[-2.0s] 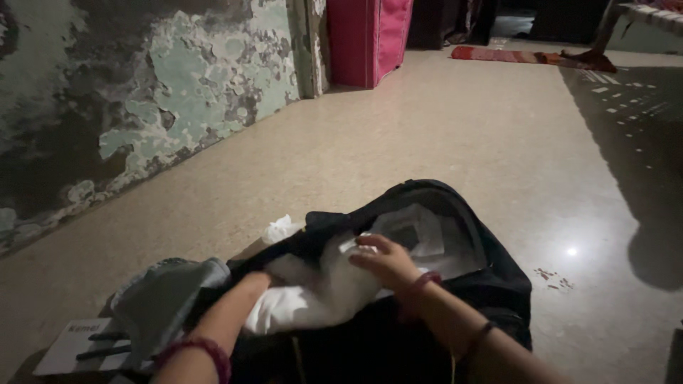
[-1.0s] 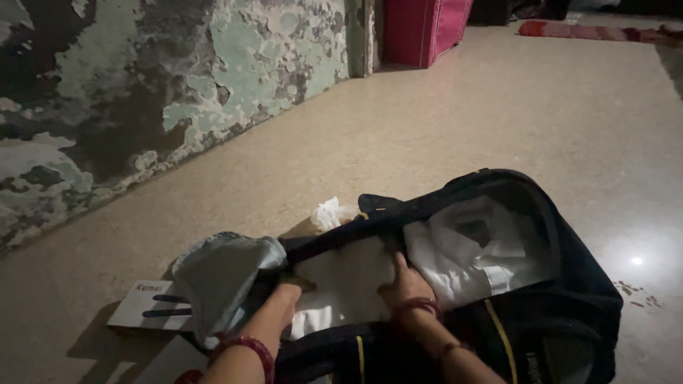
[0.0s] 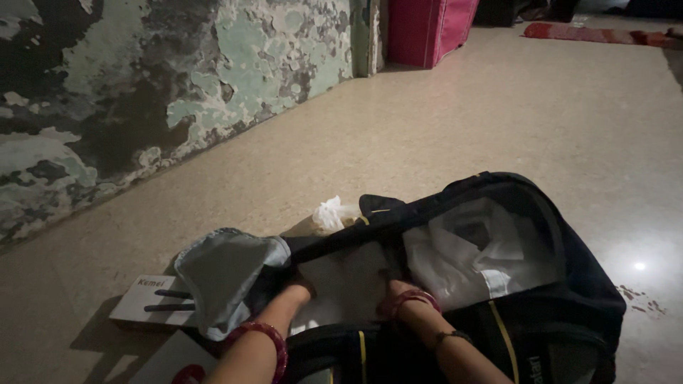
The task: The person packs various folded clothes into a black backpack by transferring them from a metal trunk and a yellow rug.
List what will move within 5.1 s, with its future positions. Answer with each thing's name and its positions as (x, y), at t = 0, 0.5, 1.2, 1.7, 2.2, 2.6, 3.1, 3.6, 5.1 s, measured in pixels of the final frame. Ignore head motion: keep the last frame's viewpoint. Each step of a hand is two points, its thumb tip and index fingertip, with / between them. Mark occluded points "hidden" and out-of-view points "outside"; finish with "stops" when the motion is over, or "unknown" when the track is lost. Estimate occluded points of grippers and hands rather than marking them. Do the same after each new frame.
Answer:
white folded garment: (344, 288) (342, 289) (356, 281) (355, 289) (351, 292) (346, 291) (362, 287) stops
left hand: (308, 288)/(300, 288) (309, 284)/(301, 283) (319, 285)/(311, 283) (330, 300)/(325, 297) (331, 302)/(324, 296) (330, 296)/(324, 293) (337, 300)/(327, 311) (331, 290)/(319, 289) (332, 299)/(330, 272)
right hand: (384, 306)/(392, 298) (380, 294)/(392, 267) (383, 276)/(392, 270) (382, 303)/(398, 293) (383, 296)/(398, 301) (375, 288)/(392, 282) (388, 304)/(399, 299) (388, 305)/(397, 302) (381, 307)/(381, 304)

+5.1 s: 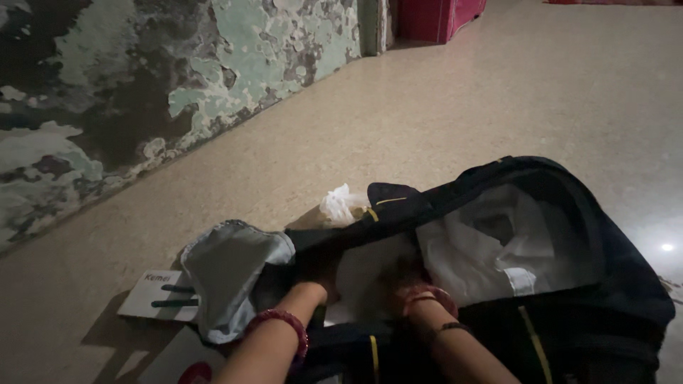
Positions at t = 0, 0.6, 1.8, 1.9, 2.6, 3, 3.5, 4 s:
left hand: (340, 294)/(338, 265) (384, 332)/(385, 337) (589, 292)/(594, 275) (635, 303)/(640, 284) unknown
right hand: (392, 301)/(393, 298) (421, 329)/(414, 328) outside outside unknown

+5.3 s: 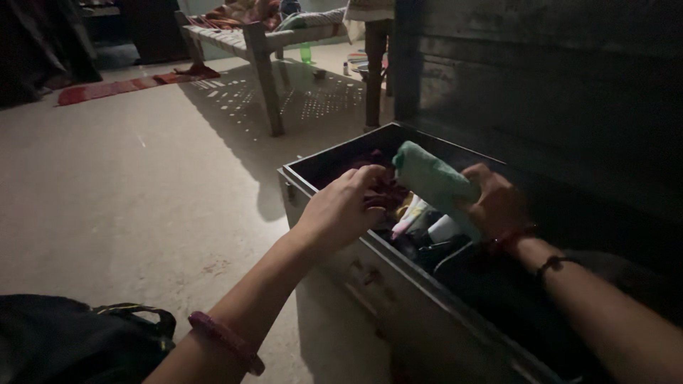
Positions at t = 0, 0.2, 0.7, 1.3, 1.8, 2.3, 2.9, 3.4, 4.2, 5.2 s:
green folded towel: (438, 186) (403, 189) (321, 213) (193, 190) (36, 256) outside outside outside outside outside
left hand: (381, 213)/(381, 172) (370, 224)/(351, 161) (289, 193)/(297, 151) (157, 151)/(162, 129) outside/(14, 203) outside outside outside outside outside
right hand: (459, 193)/(466, 178) (429, 182)/(437, 155) (366, 175)/(368, 127) (329, 142)/(291, 158) (135, 241)/(145, 220) outside outside outside outside outside

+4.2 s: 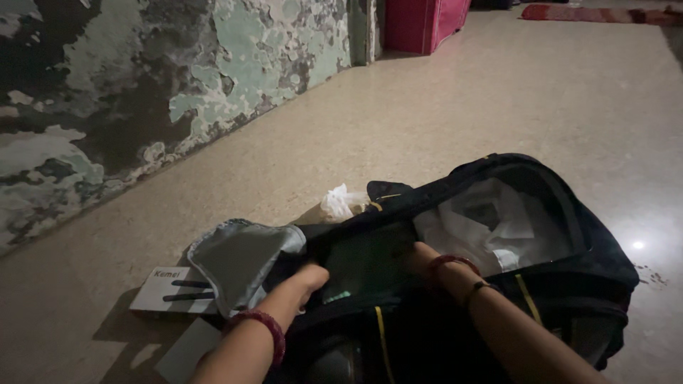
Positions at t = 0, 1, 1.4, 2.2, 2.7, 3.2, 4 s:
green folded towel: (368, 265) (363, 263) (362, 266) (390, 273) hidden hidden hidden
left hand: (327, 278)/(334, 279) (325, 268)/(326, 264) (328, 278)/(331, 265) (400, 242)/(410, 227) (538, 260)/(543, 220) outside unknown
right hand: (405, 270)/(405, 266) (400, 263)/(402, 267) (395, 276)/(399, 279) (423, 234)/(417, 229) (566, 237)/(559, 226) outside unknown

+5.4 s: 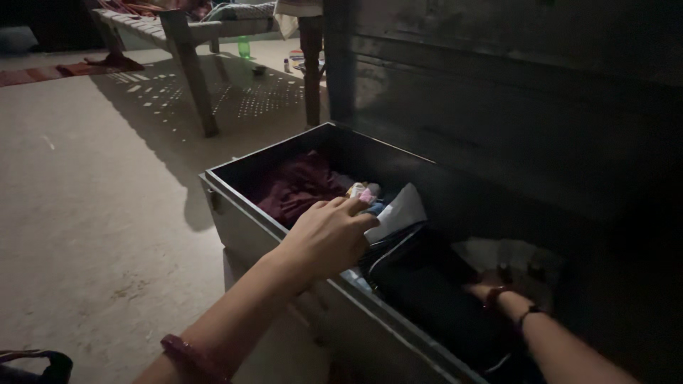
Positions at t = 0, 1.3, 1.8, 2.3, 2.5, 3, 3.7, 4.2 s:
black folded garment: (443, 299) (454, 290) (453, 282) (448, 292) (450, 292) (434, 294) stops
left hand: (364, 242)/(376, 223) (360, 240)/(366, 217) (354, 241)/(366, 216) (358, 236)/(367, 217) (356, 239)/(371, 216) (354, 241)/(364, 223) (332, 241)/(343, 225) (336, 239)/(347, 218)
right hand: (465, 286)/(480, 287) (413, 292)/(417, 274) (448, 267)/(458, 272) (415, 297)/(417, 282) (418, 296)/(418, 282) (446, 270)/(457, 262) (453, 272)/(459, 257) (416, 296)/(418, 280)

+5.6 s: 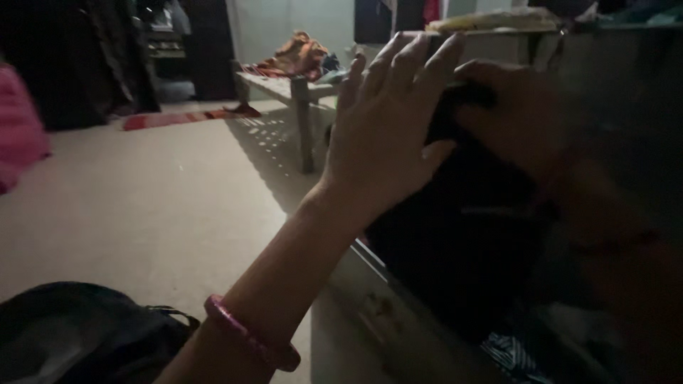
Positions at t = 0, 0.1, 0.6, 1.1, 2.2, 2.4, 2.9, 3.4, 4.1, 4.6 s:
black folded garment: (454, 219) (435, 215) (286, 238) (243, 279) (254, 351) (262, 367) outside outside outside outside
left hand: (450, 146)/(453, 42) (421, 143)/(421, 35) (247, 86)/(252, 71) (191, 162)/(194, 150) (222, 311)/(227, 309) (230, 331)/(233, 331) outside outside outside outside
right hand: (453, 110)/(455, 79) (422, 107)/(419, 68) (336, 95)/(313, 36) (308, 200)/(298, 168) (284, 297)/(278, 295) (286, 312)/(283, 309) outside outside outside outside

